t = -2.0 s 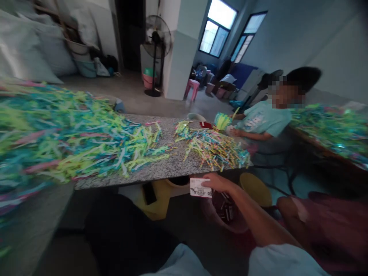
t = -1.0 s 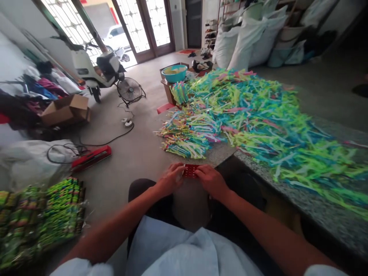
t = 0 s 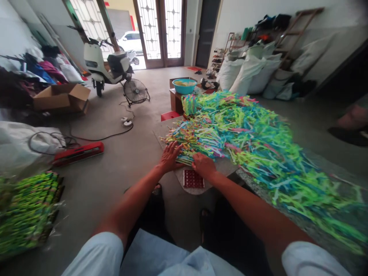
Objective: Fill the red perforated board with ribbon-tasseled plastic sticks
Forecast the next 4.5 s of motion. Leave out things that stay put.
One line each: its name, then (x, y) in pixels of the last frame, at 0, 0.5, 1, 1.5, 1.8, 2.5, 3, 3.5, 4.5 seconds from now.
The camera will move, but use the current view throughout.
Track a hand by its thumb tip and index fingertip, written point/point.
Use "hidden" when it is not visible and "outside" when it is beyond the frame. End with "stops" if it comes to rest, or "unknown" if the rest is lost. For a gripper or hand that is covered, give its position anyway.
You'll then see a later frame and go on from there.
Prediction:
stick with blue ribbon tassel: hidden hidden hidden (201, 155) (191, 148) (191, 158) (186, 160) (180, 161) (180, 160)
left hand: (184, 165)/(182, 147) (196, 161)/(193, 144) (190, 159)/(191, 151) (190, 162)/(190, 161) (188, 161)/(186, 160) (182, 173)/(184, 169) (184, 173)/(186, 171) (183, 172)/(185, 172) (186, 172)/(186, 170)
right hand: (194, 163)/(194, 160) (206, 158)/(206, 156) (212, 159)/(210, 156) (213, 156)/(212, 149) (198, 166)/(197, 165) (188, 166)/(189, 169) (186, 170)/(185, 169) (184, 171)/(183, 171) (204, 165)/(206, 167)

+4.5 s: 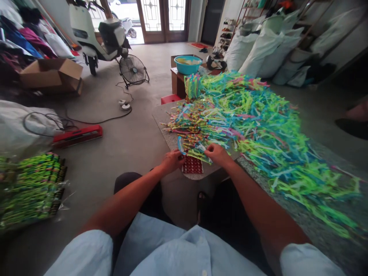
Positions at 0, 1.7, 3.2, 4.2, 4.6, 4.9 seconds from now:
red perforated board: (192, 165) (188, 161) (186, 167) (184, 165) (183, 164) (187, 160)
stick with yellow-green ribbon tassel: (198, 156) (199, 159) (187, 151) (182, 149) (179, 148) (176, 147)
left hand: (185, 158)/(186, 156) (185, 174)/(185, 173) (183, 157)/(186, 157) (182, 157)/(184, 158) (180, 156)/(182, 158) (178, 154)/(181, 154)
right hand: (205, 152)/(206, 154) (186, 171)/(184, 166) (184, 159)/(186, 161) (182, 159)/(183, 159) (181, 159)/(182, 158) (200, 140)/(200, 141)

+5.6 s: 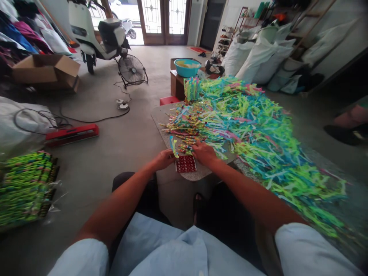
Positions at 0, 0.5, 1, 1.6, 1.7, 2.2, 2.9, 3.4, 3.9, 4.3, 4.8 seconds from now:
red perforated board: (186, 163) (187, 163) (185, 162) (185, 162) (185, 162) (182, 165) (179, 167) (179, 167) (182, 162) (186, 163) (187, 163)
stick with blue ribbon tassel: hidden (199, 145) (202, 170) (198, 164) (197, 161) (189, 155) (185, 156) (185, 154) (178, 150) stops
left hand: (177, 159)/(178, 159) (178, 158)/(177, 158) (178, 166)/(181, 159) (186, 171)/(187, 171) (184, 170)/(186, 168) (179, 158)/(180, 159) (178, 158)/(180, 160) (178, 158)/(180, 159) (177, 158)/(177, 161) stops
right hand: (195, 151)/(195, 150) (196, 147)/(197, 145) (195, 165)/(188, 161) (186, 172)/(184, 169) (186, 167)/(184, 164) (182, 164)/(181, 163) (180, 164)/(181, 166) (179, 163)/(181, 165) (178, 163)/(181, 162) (204, 146)/(203, 144) (205, 137)/(206, 137)

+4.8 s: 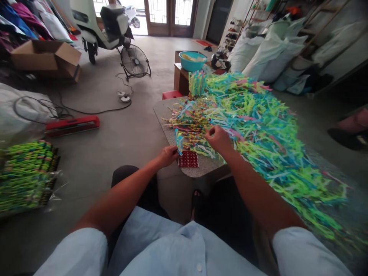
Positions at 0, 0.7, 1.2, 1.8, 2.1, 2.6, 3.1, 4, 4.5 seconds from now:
stick with pale green ribbon tassel: (207, 141) (220, 139) (203, 156) (198, 154) (197, 153) (196, 154) (197, 154) (187, 149) (182, 147)
right hand: (207, 134)/(209, 134) (210, 149)/(212, 148) (182, 160)/(185, 161) stops

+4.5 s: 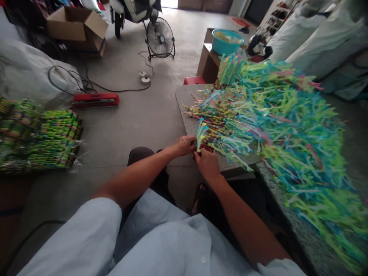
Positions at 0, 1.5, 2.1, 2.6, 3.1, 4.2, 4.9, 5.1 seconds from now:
stick with pale green ribbon tassel: (200, 138) (193, 137) (193, 137) (193, 137) hidden hidden hidden hidden
stick with yellow-green ribbon tassel: hidden hidden (222, 148) (217, 147) (223, 154) (220, 165) (219, 131) (228, 115)
right hand: (196, 153)/(198, 155) (237, 160)/(239, 155) (234, 151)/(232, 150) (218, 148)/(216, 148) (240, 157)/(237, 160) (201, 174)/(195, 171) (214, 146)/(216, 150) (221, 130)/(222, 133)

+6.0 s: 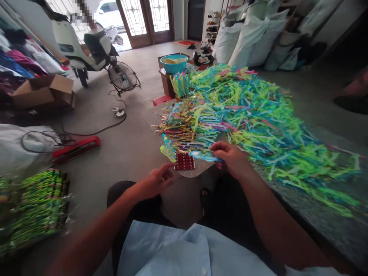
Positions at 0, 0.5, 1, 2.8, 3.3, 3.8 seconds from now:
stick with blue ribbon tassel: (202, 156) (187, 160) (182, 157) (169, 153) stops
left hand: (173, 179)/(176, 168) (182, 175)/(182, 175) (184, 173)/(186, 172) (175, 160)/(174, 159) (173, 160)/(175, 159) unknown
right hand: (212, 153)/(211, 151) (205, 155)/(200, 159) (182, 176)/(180, 175) (196, 151)/(196, 149) (196, 153)/(196, 153) (197, 148)/(201, 147)

